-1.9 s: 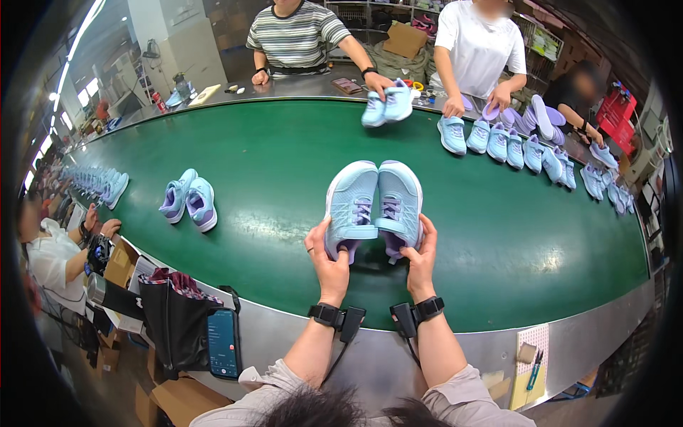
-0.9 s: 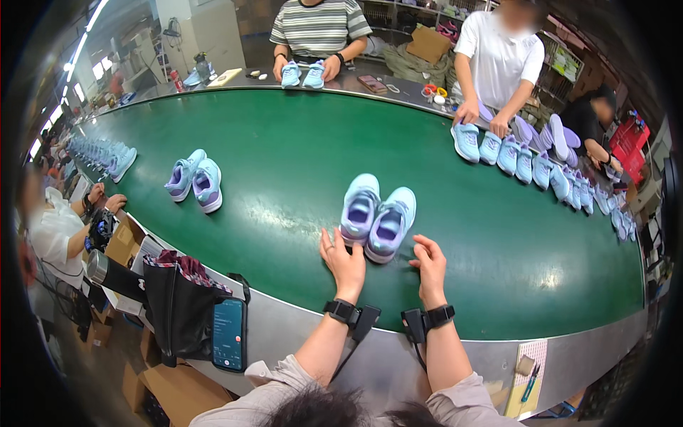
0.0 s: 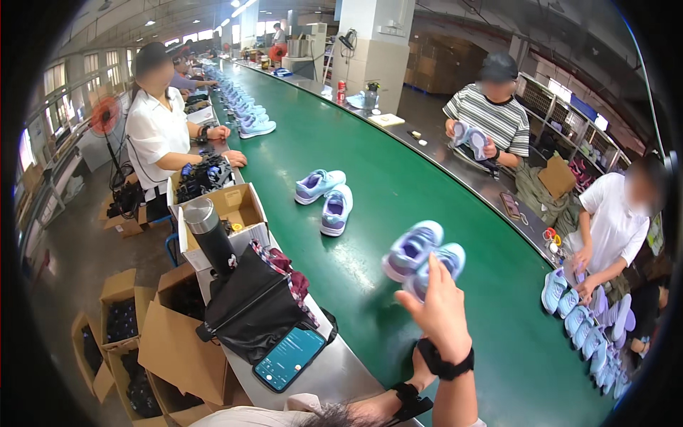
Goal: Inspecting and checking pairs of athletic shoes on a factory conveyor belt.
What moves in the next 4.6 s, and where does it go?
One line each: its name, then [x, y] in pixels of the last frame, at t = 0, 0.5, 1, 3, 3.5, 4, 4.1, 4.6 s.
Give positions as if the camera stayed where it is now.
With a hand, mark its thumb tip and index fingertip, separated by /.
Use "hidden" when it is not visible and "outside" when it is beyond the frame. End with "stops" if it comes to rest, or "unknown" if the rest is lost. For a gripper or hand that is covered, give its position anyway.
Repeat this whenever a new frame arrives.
light blue and purple sneaker: [413, 250] [399, 241] stops
light blue and purple sneaker: [440, 269] [424, 260] stops
left hand: [396, 360]/[396, 358] [449, 354]/[450, 353] [450, 363]/[450, 360] [444, 353]/[445, 353] stops
right hand: [400, 297]/[432, 259] [449, 341]/[452, 328] [460, 341]/[457, 339] [453, 334]/[445, 334] [455, 334]/[447, 335] [454, 334]/[448, 335] [454, 335]/[447, 335] [461, 336]/[457, 333]

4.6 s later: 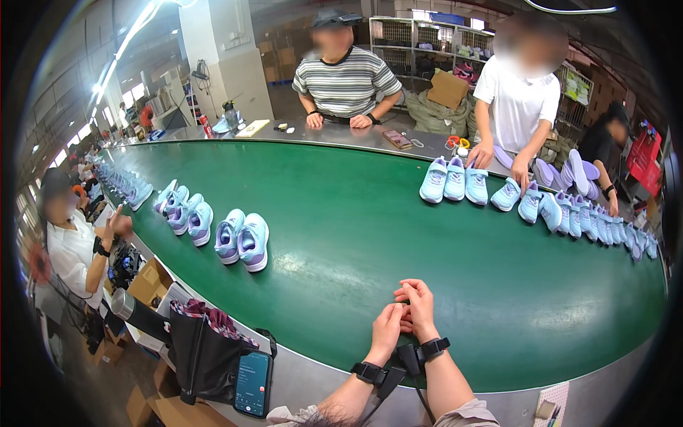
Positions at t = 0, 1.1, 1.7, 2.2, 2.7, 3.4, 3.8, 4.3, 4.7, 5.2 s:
light blue and purple sneaker: [476, 185] [476, 185] [476, 185] [476, 185] [476, 185] [442, 176] [414, 211] [408, 306] [400, 290] [414, 280]
light blue and purple sneaker: [506, 194] [506, 194] [506, 194] [506, 194] [446, 182] [457, 178] [412, 245] [445, 336] [435, 302] [447, 291]
left hand: [398, 304]/[407, 307] [384, 297]/[396, 302] [393, 300]/[409, 305] [415, 316]/[427, 323] [414, 315]/[423, 322] [429, 325]/[434, 328] [376, 303]/[377, 296] [399, 311]/[398, 293] [389, 309]/[385, 289] [401, 312]/[405, 285]
right hand: [406, 284]/[403, 283] [352, 228]/[356, 196] [379, 212]/[390, 194] [469, 203]/[483, 197] [463, 211]/[474, 201] [456, 189]/[472, 191] [455, 249]/[452, 232] [466, 334]/[475, 321] [440, 320]/[442, 306] [453, 312]/[439, 305]

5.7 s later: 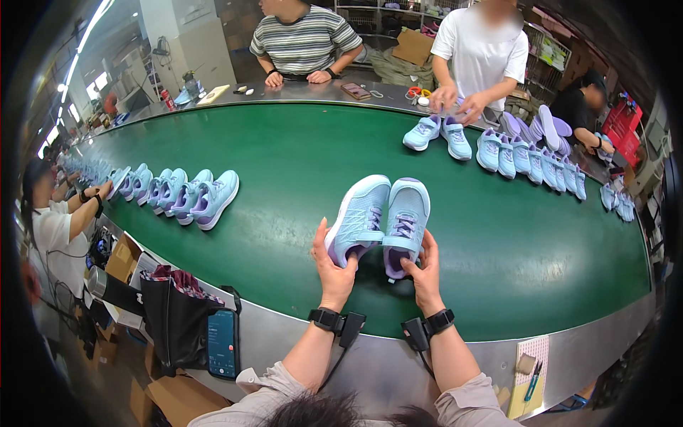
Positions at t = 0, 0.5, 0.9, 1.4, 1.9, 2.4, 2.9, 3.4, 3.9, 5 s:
light blue and purple sneaker: [357, 220] [363, 217] [348, 233] [343, 224] [214, 189] [199, 189] stops
light blue and purple sneaker: [406, 226] [399, 216] [384, 239] [382, 220] [235, 191] [220, 192] stops
light blue and purple sneaker: [422, 133] [422, 133] [422, 133] [422, 133] [422, 133] [422, 133] [373, 124] [383, 126] [380, 133] [342, 240]
light blue and purple sneaker: [456, 140] [456, 140] [456, 140] [456, 140] [456, 140] [456, 140] [456, 140] [456, 140] [390, 123] [372, 248]
left hand: [353, 255]/[325, 222] [347, 242]/[347, 220] [340, 245]/[331, 230] [331, 241]/[323, 238] [328, 254]/[314, 254] [333, 247]/[334, 249] [360, 263]/[362, 266] [366, 262]/[367, 267] [373, 265]/[371, 271] [355, 258]/[337, 240]
right hand: [400, 259]/[424, 229] [411, 250]/[410, 231] [411, 259]/[414, 247] [350, 262]/[354, 244] [215, 198]/[217, 165] [370, 172]/[374, 165] [383, 138]/[386, 132] [393, 145]/[398, 139] [402, 149]/[413, 146] [394, 261]/[403, 252]

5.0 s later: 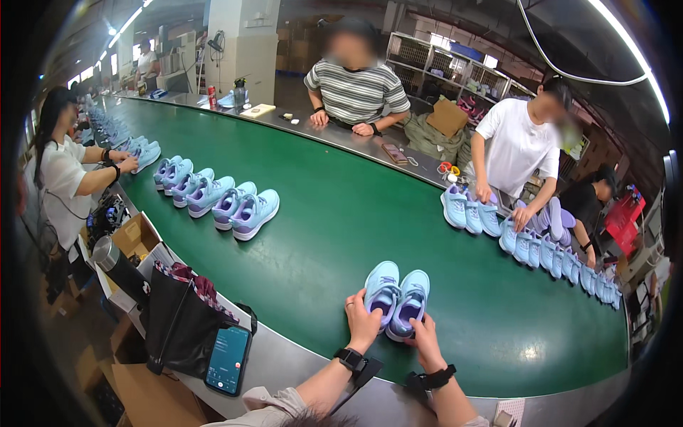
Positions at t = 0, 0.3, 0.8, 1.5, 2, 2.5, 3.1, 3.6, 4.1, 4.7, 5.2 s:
light blue and purple sneaker: [380, 292] [382, 294] [401, 285] [405, 278] [397, 282] [387, 283] [248, 214] stops
light blue and purple sneaker: [409, 304] [414, 302] [438, 293] [444, 286] [424, 292] [417, 282] [276, 223] stops
light blue and purple sneaker: [455, 206] [455, 206] [455, 206] [455, 206] [455, 206] [455, 206] [455, 206] [455, 206] [411, 197] [432, 301] [418, 307]
light blue and purple sneaker: [473, 215] [473, 215] [473, 215] [473, 215] [473, 215] [473, 215] [473, 215] [442, 201] [439, 208] [421, 345] [431, 341]
left hand: [376, 310]/[362, 290] [364, 307]/[359, 289] [373, 308]/[384, 295] [380, 305]/[373, 275] [368, 294]/[371, 287] [362, 294]/[364, 295] [366, 302]/[356, 299] [385, 313]/[384, 312] [391, 315]/[390, 313] [405, 310]/[399, 298] [403, 303]/[394, 296]
right hand: [411, 319]/[417, 312] [413, 321]/[415, 310] [430, 317]/[415, 307] [436, 317]/[450, 296] [440, 312]/[432, 303] [385, 323]/[396, 306] [277, 257]/[280, 220] [433, 216]/[447, 214] [429, 224]/[439, 222] [448, 362]/[459, 351] [420, 365]/[428, 363]

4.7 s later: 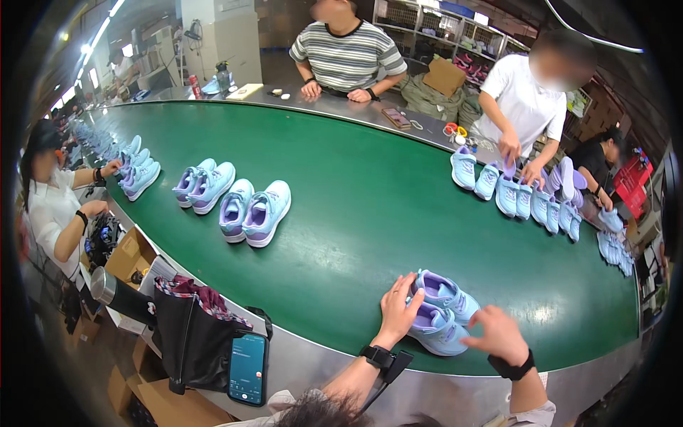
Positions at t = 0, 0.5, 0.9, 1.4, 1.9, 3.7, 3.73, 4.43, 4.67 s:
light blue and purple sneaker: [448, 295] [442, 286] [428, 268] [410, 266] [410, 259] [350, 248] stops
light blue and purple sneaker: [438, 330] [451, 316] [451, 285] [436, 281] [439, 271] [414, 294] [414, 294] [425, 290] [419, 287]
left hand: [419, 290]/[413, 276] [417, 283]/[407, 274] [420, 289]/[404, 273] [389, 288]/[397, 277] [393, 289]/[404, 271] [389, 276]/[398, 285] [390, 276]/[399, 285] [393, 278]/[400, 277] [385, 279]/[394, 274]
right hand: [466, 344]/[477, 331] [437, 346]/[446, 343] [456, 306]/[460, 297] [452, 306]/[451, 291] [455, 306]/[456, 285] [450, 321]/[438, 297] [450, 321]/[438, 297] [451, 319]/[448, 295] [448, 318]/[446, 294]

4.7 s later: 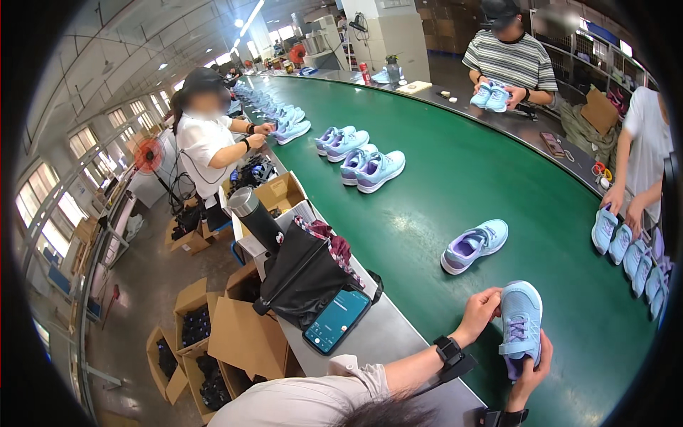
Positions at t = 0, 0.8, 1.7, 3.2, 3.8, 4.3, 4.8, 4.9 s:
light blue and purple sneaker: [475, 246] [475, 246] [475, 246] [409, 197] [386, 294] [374, 300] stops
light blue and purple sneaker: [521, 323] [509, 302] [484, 278] [467, 282] [429, 348] [412, 392] [427, 370] [433, 359]
left hand: [497, 294]/[507, 294] [481, 290]/[483, 292] [457, 315]/[456, 316] [393, 218]/[395, 196] [371, 344]/[384, 322] [380, 396]/[412, 375] [400, 376]/[414, 362] [408, 366]/[423, 357]
right hand: [530, 359]/[541, 333] [489, 326]/[491, 303] [426, 280]/[416, 262] [482, 302]/[484, 291] [452, 362]/[452, 350] [471, 418]/[481, 412] outside outside

